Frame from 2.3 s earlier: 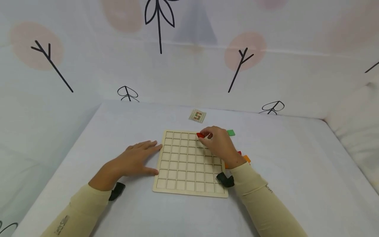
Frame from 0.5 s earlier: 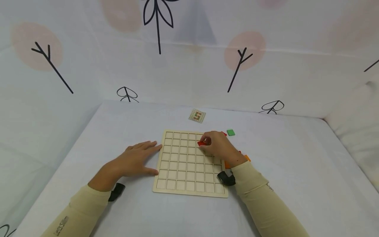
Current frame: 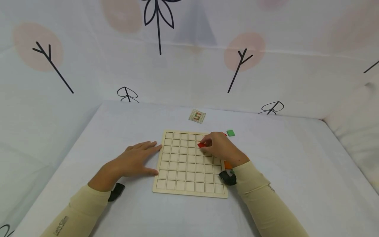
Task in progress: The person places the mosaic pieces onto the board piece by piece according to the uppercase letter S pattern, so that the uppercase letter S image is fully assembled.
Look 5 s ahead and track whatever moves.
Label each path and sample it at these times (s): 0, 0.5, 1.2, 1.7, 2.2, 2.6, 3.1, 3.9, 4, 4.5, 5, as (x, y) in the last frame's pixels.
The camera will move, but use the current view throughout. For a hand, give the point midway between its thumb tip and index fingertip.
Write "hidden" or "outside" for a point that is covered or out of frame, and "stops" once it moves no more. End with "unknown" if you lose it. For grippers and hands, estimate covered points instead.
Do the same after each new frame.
right hand: (205, 148) (206, 147) (205, 146) (204, 146) (202, 144) (203, 145) (203, 145) (214, 137) (219, 138) (232, 145) (232, 151)

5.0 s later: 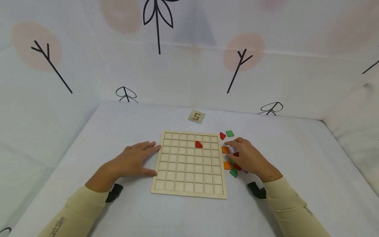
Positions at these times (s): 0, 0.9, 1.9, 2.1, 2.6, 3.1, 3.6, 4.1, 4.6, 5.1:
orange square mosaic piece: (226, 150) (225, 150) (226, 151) (226, 151) (222, 148) (206, 143) (197, 142) (191, 141) stops
right hand: (231, 151) (231, 153) (232, 154) (233, 153) (228, 151) (211, 146) (201, 144) (196, 143) stops

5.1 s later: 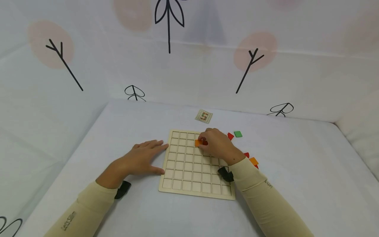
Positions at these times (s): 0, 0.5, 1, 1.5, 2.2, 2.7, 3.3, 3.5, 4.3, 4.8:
right hand: (204, 145) (204, 145) (204, 144) (221, 136) (240, 139) (237, 139) (235, 140) (235, 142) (236, 145) (237, 145)

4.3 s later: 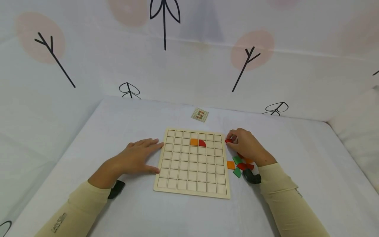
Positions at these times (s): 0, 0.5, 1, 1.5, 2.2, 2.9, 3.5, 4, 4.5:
red quarter-circle mosaic piece: (228, 141) (228, 141) (228, 141) (229, 142) (229, 142) (231, 139) (210, 136) (194, 137) (185, 138)
right hand: (232, 143) (233, 144) (233, 143) (233, 144) (233, 144) (232, 138) (212, 136) (198, 137) (189, 137)

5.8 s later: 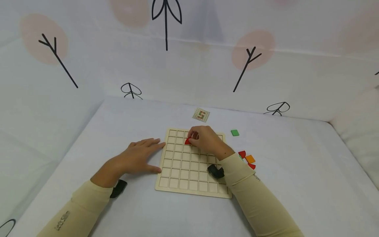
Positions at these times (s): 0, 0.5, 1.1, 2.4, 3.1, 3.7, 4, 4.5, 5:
right hand: (194, 140) (193, 141) (193, 141) (194, 142) (198, 136) (233, 131) (238, 132) stops

